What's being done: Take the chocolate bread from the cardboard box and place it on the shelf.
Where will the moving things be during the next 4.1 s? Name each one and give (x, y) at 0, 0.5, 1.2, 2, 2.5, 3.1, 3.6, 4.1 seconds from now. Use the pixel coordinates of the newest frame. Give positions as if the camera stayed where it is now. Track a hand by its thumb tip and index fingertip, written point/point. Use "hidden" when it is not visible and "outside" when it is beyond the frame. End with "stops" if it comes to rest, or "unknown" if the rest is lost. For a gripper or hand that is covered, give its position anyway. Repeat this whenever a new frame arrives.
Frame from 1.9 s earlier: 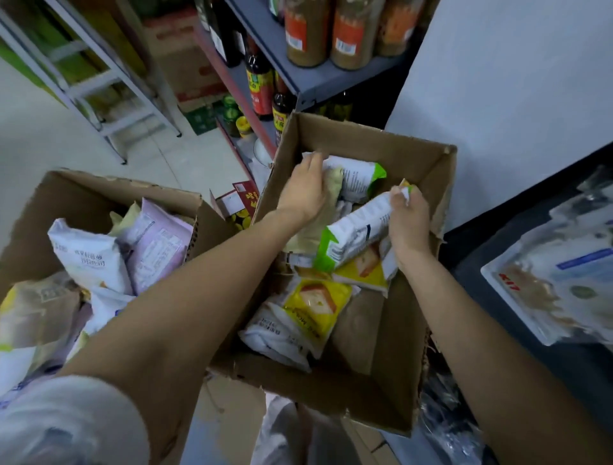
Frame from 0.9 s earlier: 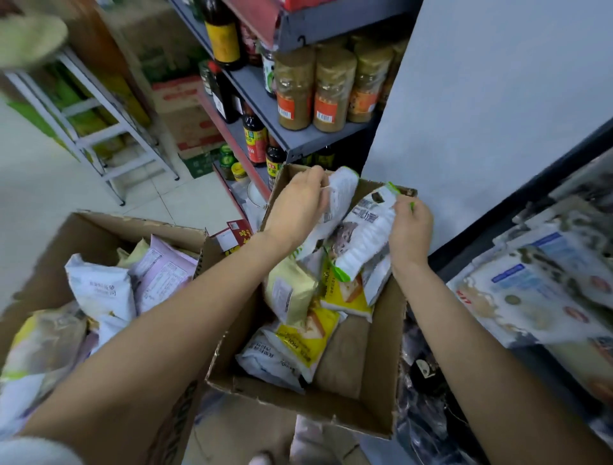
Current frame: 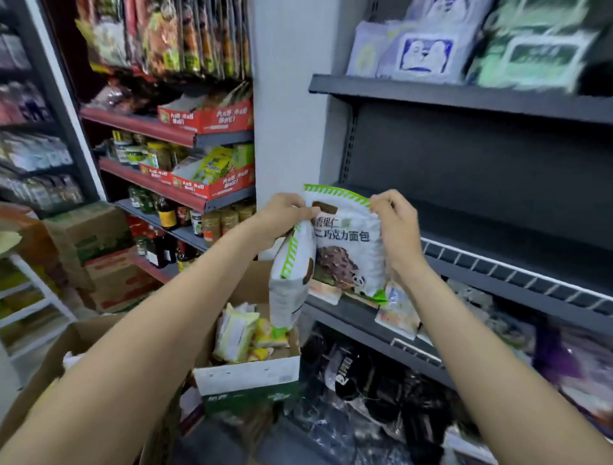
white and green chocolate bread pack: (347, 244) outside outside outside outside outside stops
white and green chocolate bread pack: (291, 273) (583, 284) outside outside outside outside outside outside
left hand: (324, 212)/(304, 221) (598, 199)/(587, 201) outside outside outside outside outside outside
right hand: (371, 202)/(371, 210) outside outside outside outside outside outside outside

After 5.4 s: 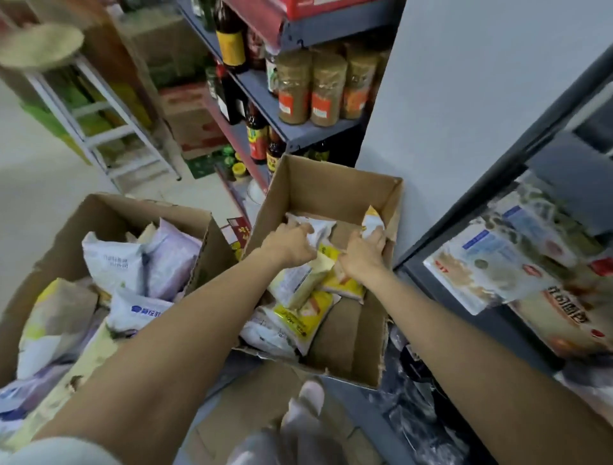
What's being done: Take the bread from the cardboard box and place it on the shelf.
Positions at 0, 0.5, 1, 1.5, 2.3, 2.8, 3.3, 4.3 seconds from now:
pale yellow bread pack: (301, 279) (293, 271) (286, 270) (295, 259) hidden hidden hidden hidden
white toast sandwich pack: (373, 226) (353, 236) (340, 237) (355, 199) hidden hidden hidden hidden
left hand: (314, 251)/(311, 228) (287, 260)/(297, 233) (302, 243)/(302, 244) (337, 202)/(330, 204) unknown
right hand: (346, 254)/(358, 231) (347, 262)/(357, 258) (345, 254)/(352, 239) (368, 221)/(367, 201) unknown

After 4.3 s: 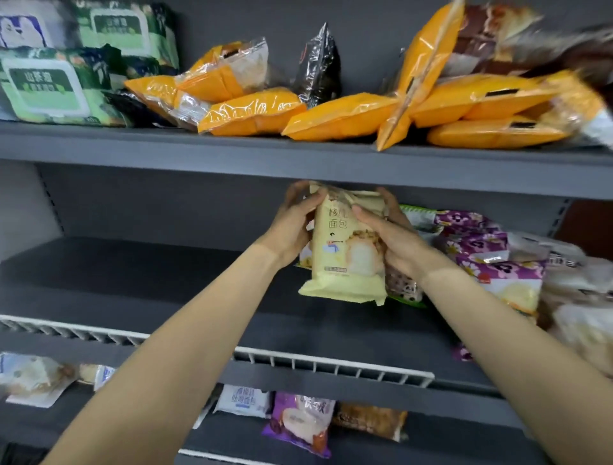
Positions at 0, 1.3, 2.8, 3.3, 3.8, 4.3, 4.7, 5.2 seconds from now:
pale yellow bread pack: (347, 246) (406, 270) stops
yellow Molafei toast pack: hidden hidden outside outside outside (77, 302) (308, 248) (319, 247)
white toast sandwich pack: hidden hidden outside outside outside outside (216, 244) (236, 231)
left hand: (328, 193)/(326, 191) (85, 275)/(87, 270) outside outside outside outside (227, 232)/(220, 230) (242, 222)/(235, 220)
right hand: (351, 207)/(367, 188) (114, 282)/(109, 277) outside outside outside (106, 281)/(124, 259) (320, 229)/(330, 207) (336, 239)/(325, 194)

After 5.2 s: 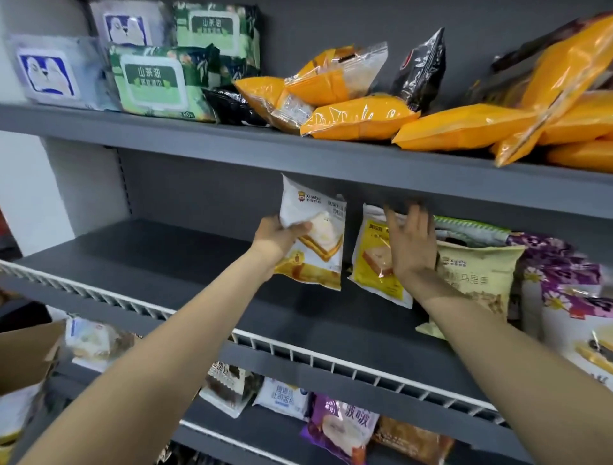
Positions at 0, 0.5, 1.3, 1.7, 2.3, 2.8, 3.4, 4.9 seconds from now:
yellow Molafei toast pack: (383, 257) (398, 250) stops
white toast sandwich pack: (312, 233) (348, 248) (374, 280) (371, 261) stops
white toast sandwich pack: (9, 414) (9, 414) (9, 414) (9, 414) (9, 414) (9, 414) (1, 420) outside
left hand: (312, 224)/(303, 221) (344, 238)/(341, 236) (351, 272)/(347, 258) (184, 247)/(183, 242) outside outside outside outside
right hand: (399, 250)/(393, 203) (394, 218)/(400, 200) (374, 260)/(371, 230) (208, 254)/(204, 246) outside outside (1, 391)/(31, 382) outside

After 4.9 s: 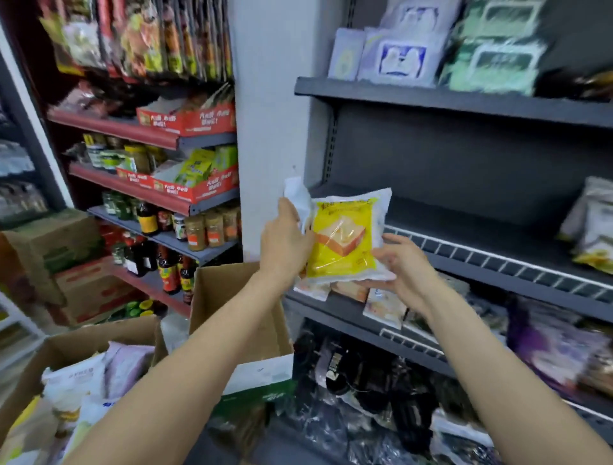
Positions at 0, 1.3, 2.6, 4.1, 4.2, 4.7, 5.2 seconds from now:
yellow Molafei toast pack: (345, 238) outside outside stops
white toast sandwich pack: (299, 206) (594, 204) outside hidden hidden hidden hidden
white toast sandwich pack: (224, 371) (224, 371) (224, 371) (224, 371) (226, 373) (233, 314) (302, 210)
left hand: (307, 225)/(294, 213) (612, 203)/(603, 194) outside/(606, 251) (221, 355)/(219, 363) (221, 362)/(217, 367) (223, 319)/(214, 286) (305, 209)/(302, 204)
right hand: (366, 249)/(365, 238) outside outside (238, 365)/(246, 376) (237, 377)/(239, 388) (246, 308)/(233, 309) (325, 208)/(336, 194)

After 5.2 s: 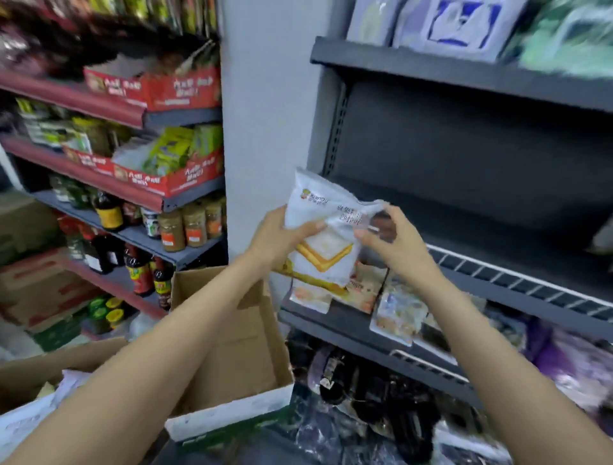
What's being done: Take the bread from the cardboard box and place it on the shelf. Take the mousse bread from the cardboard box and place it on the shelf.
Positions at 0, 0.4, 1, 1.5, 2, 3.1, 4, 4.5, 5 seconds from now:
white toast sandwich pack: (328, 233) (571, 208) (611, 197) outside outside hidden hidden hidden hidden
yellow mousse bread pack: hidden hidden hidden hidden hidden outside (95, 447) (79, 447) (182, 334)
white and blue blueberry bread pack: (71, 463) (71, 463) (71, 463) (71, 463) (71, 463) (71, 463) outside outside (148, 302)
left hand: (324, 225)/(320, 217) (554, 211)/(551, 188) (594, 199)/(565, 190) (582, 204)/(554, 185) (470, 212)/(454, 212) outside outside outside (144, 321)/(138, 311)
right hand: (353, 226)/(365, 205) (581, 194)/(596, 183) outside (612, 207)/outside (501, 214)/(485, 211) outside (80, 451)/(119, 416) (65, 448)/(103, 414) (190, 321)/(195, 314)

